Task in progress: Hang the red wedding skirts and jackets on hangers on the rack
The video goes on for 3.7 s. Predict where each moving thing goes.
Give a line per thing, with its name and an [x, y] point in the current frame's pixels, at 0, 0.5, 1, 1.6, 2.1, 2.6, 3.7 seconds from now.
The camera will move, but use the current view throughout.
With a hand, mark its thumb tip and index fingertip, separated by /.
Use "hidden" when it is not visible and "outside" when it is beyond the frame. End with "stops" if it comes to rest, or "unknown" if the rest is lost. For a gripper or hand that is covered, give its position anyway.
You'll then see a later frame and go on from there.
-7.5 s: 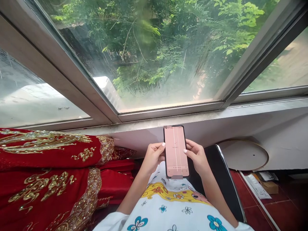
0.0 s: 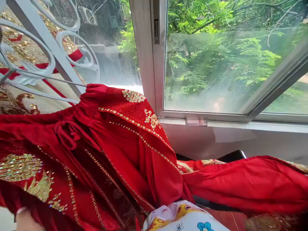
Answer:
red skirt with gold embroidery: [96, 164] [96, 164] [103, 162] [105, 164] [110, 173] [115, 160] [113, 171]

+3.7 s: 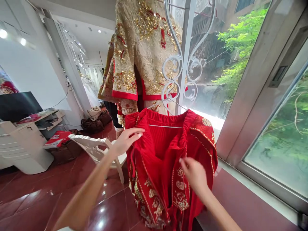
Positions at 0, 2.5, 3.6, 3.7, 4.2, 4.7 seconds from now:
red skirt with gold embroidery: [168, 167] outside stops
left hand: [144, 132]/[146, 128] [175, 175]/[176, 176] [172, 168]/[172, 169] [173, 169]/[173, 170] [173, 175]/[173, 179] [172, 178]/[173, 183]

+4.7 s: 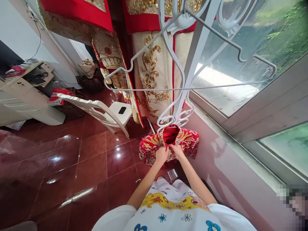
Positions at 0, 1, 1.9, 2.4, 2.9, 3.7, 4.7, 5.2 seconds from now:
red jacket with multicolored embroidery: [169, 146] [169, 148] [165, 144] [165, 151] [167, 155] [173, 159] [212, 215] outside
left hand: [167, 147]/[168, 150] [137, 138]/[137, 142] [151, 137]/[152, 137] [149, 130]/[149, 135] [148, 139]/[149, 139] [146, 138]/[149, 136] [153, 144]/[148, 143] [171, 147]/[169, 146]
right hand: [169, 142]/[169, 147] [189, 169]/[191, 168] [187, 135]/[186, 131] unknown

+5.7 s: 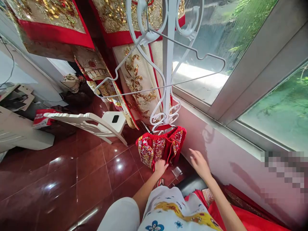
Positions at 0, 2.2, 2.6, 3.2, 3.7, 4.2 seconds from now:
white wire hanger: [159, 64] [159, 64] [157, 71] outside [256, 21] [256, 55]
red skirt with silver floral panels: [161, 148] [164, 151] [164, 144] [164, 145] [157, 144] [149, 138]
dark red and black hanger: [163, 128] [162, 127] [163, 128] [162, 128] [162, 129] [149, 91]
left hand: [167, 164]/[165, 163] [144, 136]/[146, 132] [148, 137]/[147, 134] [148, 135]/[147, 137] [148, 130]/[143, 129] [110, 99]/[103, 104]

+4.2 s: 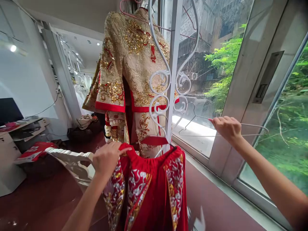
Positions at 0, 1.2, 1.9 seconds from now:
white wire hanger: [224, 127] [203, 141] [203, 142]
red skirt with silver floral panels: [149, 189] [163, 186] [161, 181]
dark red and black hanger: [154, 141] [163, 132] [158, 119]
left hand: [126, 146]/[118, 149] [142, 136]/[136, 140] [135, 124]/[130, 128]
right hand: [210, 119]/[218, 126] [181, 135]/[178, 136] [176, 121]/[175, 123]

